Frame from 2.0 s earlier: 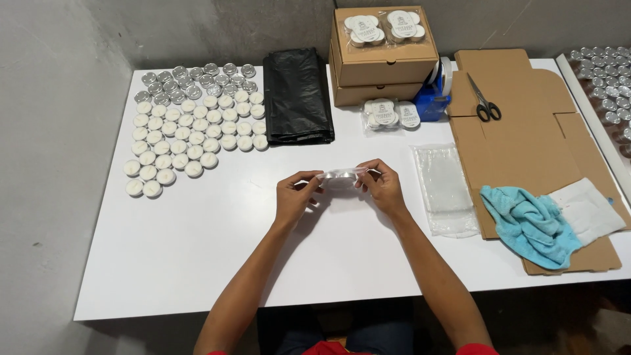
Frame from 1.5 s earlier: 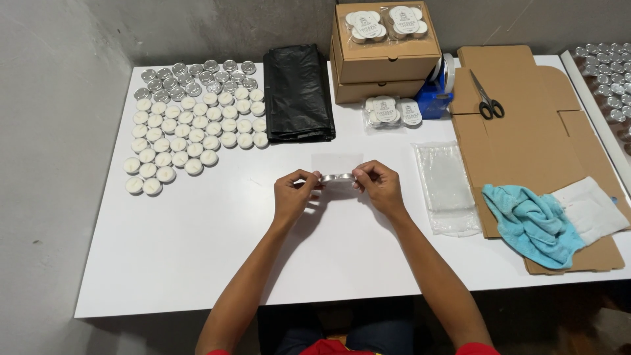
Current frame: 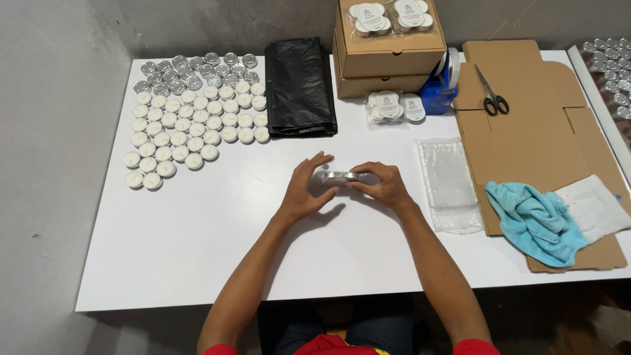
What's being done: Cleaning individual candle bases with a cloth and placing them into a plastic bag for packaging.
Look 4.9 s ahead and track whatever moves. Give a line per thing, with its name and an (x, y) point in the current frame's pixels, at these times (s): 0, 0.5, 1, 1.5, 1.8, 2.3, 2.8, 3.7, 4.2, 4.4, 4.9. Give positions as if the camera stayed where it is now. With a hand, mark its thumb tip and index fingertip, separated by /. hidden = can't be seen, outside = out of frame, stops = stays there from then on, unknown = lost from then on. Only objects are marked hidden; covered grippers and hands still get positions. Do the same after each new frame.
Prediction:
left hand: (337, 190)/(331, 158) (330, 180)/(329, 169) (336, 178)/(334, 176) (332, 178)/(330, 178) (332, 178)/(331, 177) (330, 176)/(328, 173) (331, 176)/(330, 175) (330, 175)/(328, 175) (330, 175)/(328, 172) (330, 177)/(328, 173) (334, 187)/(338, 178)
right hand: (348, 185)/(351, 174) (347, 183)/(350, 172) (346, 182)/(351, 168) (460, 92)/(460, 89) (448, 84)/(448, 87) (447, 85)/(444, 84) (453, 90)/(451, 95) (446, 98)/(443, 100) (438, 102)/(437, 104) (437, 102)/(436, 105) (408, 133)/(391, 132)

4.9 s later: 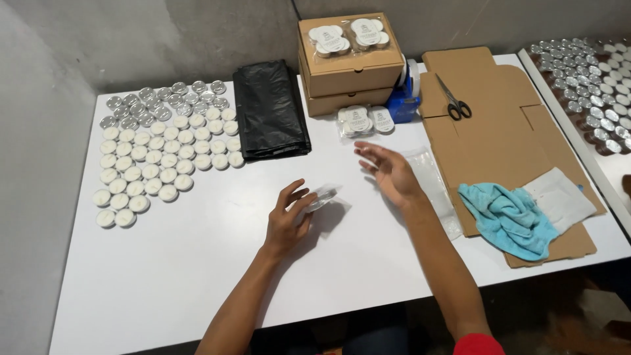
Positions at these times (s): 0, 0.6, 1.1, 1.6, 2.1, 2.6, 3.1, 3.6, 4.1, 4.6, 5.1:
clear plastic pack of tealights: (319, 199) (328, 211) (332, 215) (333, 219) (332, 220) (318, 200) (362, 127) (355, 116) stops
left hand: (311, 208)/(313, 198) (325, 217)/(332, 208) (329, 216)/(335, 212) (328, 224)/(333, 219) (328, 222)/(335, 218) (312, 204)/(308, 207) (295, 193)/(302, 187) (299, 195)/(305, 193) stops
right hand: (376, 148)/(360, 149) (335, 193)/(324, 196) (330, 201)/(323, 202) (327, 214)/(324, 204) (330, 211)/(328, 204) (324, 208)/(325, 196) (369, 131)/(379, 119) (363, 114)/(377, 105) (347, 132)/(348, 121) (460, 186)/(464, 182) (528, 254)/(557, 250)

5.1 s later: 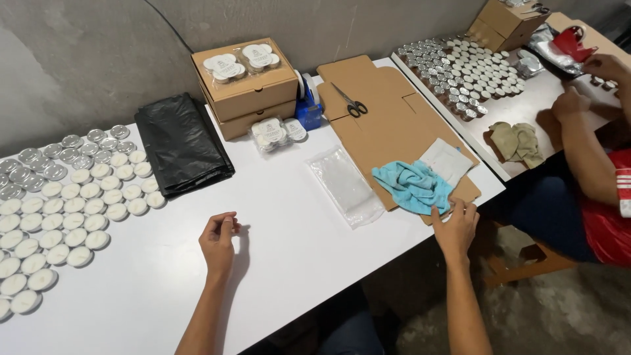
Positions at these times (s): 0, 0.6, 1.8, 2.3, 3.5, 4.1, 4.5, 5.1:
light blue cloth: (414, 186) (419, 184) (396, 198) (294, 256) (290, 248) (284, 253) (284, 256) (284, 260)
white paper tissue: (446, 161) (446, 161) (406, 222) (370, 238) stops
white tealight candle: (155, 199) (155, 199) (155, 199) (155, 199) (217, 210) (236, 216) stops
left hand: (229, 220)/(236, 215) (227, 221)/(234, 216) (218, 220)/(225, 217) (162, 205)/(142, 202) (225, 218)/(203, 201) (243, 224)/(226, 209) stops
right hand: (433, 211)/(451, 201) (389, 194)/(389, 187) (413, 169)/(415, 172) (259, 205)/(262, 215) (252, 200)/(248, 203) (248, 214)/(237, 207) (245, 216)/(235, 209) (245, 221)/(235, 208)

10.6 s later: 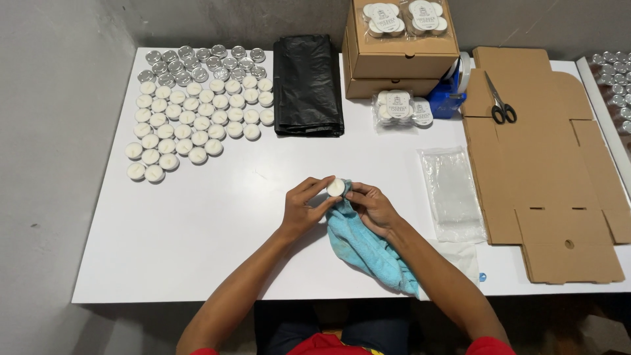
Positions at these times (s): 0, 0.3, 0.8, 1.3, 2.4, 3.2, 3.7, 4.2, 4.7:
white tealight candle: (335, 187) (337, 189) (334, 185) (333, 188) (344, 153) stops
white tealight candle: (213, 147) (213, 147) (213, 147) (213, 147) (213, 147) (213, 147) (220, 151) (323, 168) (341, 176)
left hand: (338, 198)/(333, 176) (343, 199)/(336, 177) (337, 194)/(332, 174) (336, 196)/(330, 177) (347, 167)/(337, 145) (222, 152)/(205, 145) (228, 154)/(214, 154) (330, 179)/(319, 156) (346, 186)/(337, 163)
right hand: (349, 194)/(344, 185) (347, 195)/(338, 178) (343, 191)/(339, 174) (342, 194)/(339, 182) (337, 199)/(344, 186) (355, 181)/(352, 189) (355, 185)/(351, 190) (358, 175)/(353, 173) (353, 180)/(347, 167)

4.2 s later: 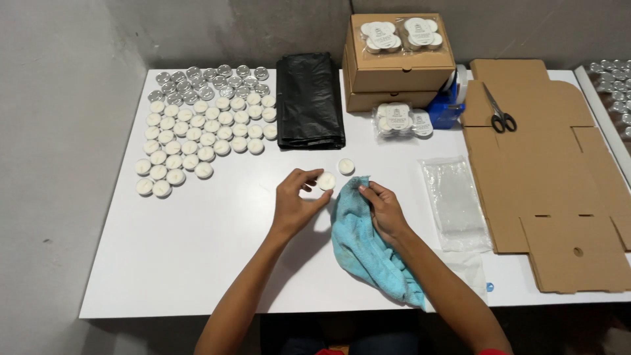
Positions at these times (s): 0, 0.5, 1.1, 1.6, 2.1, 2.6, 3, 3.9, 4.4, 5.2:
light blue cloth: (367, 247) (368, 249) (370, 250) (372, 248) (377, 254) (387, 256) (385, 235) (376, 251) stops
white tealight candle: (325, 181) (343, 188) (344, 192) (338, 193) (341, 196) (331, 188) (332, 191) (349, 199) stops
left hand: (333, 192)/(321, 170) (348, 198)/(339, 176) (349, 202)/(339, 179) (343, 201)/(333, 182) (345, 204)/(336, 187) (335, 197)/(322, 180) (337, 200)/(325, 181) (352, 208)/(344, 190) stops
right hand: (360, 187)/(355, 186) (356, 192)/(349, 180) (358, 193)/(353, 184) (365, 190)/(367, 191) (363, 213)/(363, 202) (384, 216)/(401, 217) (373, 189)/(369, 178) (362, 196)/(357, 197) (355, 204)/(351, 197) (363, 203)/(358, 199)

